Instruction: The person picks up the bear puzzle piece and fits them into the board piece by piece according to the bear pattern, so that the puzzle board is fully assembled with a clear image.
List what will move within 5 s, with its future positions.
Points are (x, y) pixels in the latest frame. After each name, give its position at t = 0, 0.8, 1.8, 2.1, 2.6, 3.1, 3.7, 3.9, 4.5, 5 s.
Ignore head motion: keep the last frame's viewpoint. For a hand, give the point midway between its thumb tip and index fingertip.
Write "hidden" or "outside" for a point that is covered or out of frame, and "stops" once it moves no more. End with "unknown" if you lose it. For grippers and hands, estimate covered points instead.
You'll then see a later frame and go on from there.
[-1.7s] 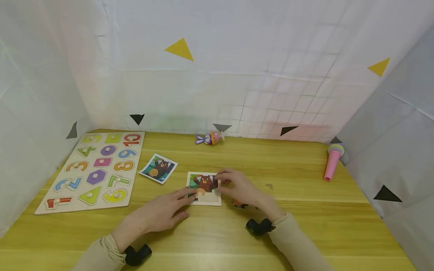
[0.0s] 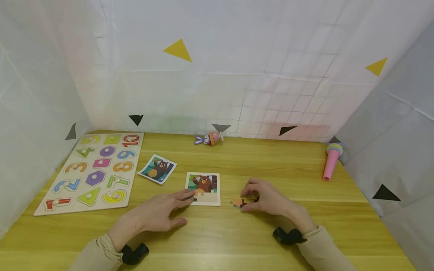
orange and brown puzzle piece: (237, 202) (237, 202) (236, 201) (229, 195) (207, 194) (200, 194) stops
right hand: (245, 205) (244, 204) (244, 202) (236, 198) (216, 197) (209, 198) stops

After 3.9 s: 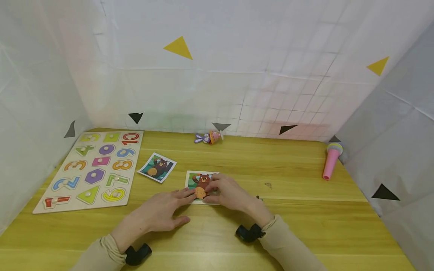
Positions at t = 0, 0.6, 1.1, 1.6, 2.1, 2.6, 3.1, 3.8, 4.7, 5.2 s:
teal and brown puzzle piece: (259, 199) (259, 199) (259, 199) (259, 199) (259, 199) (259, 199) (260, 203) (259, 202) (255, 198) (245, 194)
left hand: (199, 207) (200, 207) (204, 205) stops
right hand: (208, 198) (208, 198) (210, 197) (228, 191) (250, 191) (262, 197) (266, 202) (265, 205) (261, 201) (251, 197)

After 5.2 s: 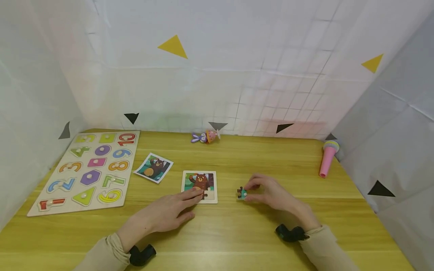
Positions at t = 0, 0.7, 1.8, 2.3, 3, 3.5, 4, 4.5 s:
teal and brown puzzle piece: (242, 193) (222, 191) (210, 193) stops
left hand: (204, 205) (204, 206) (206, 208) (208, 209) (210, 209) stops
right hand: (248, 196) (228, 194) (215, 196) stops

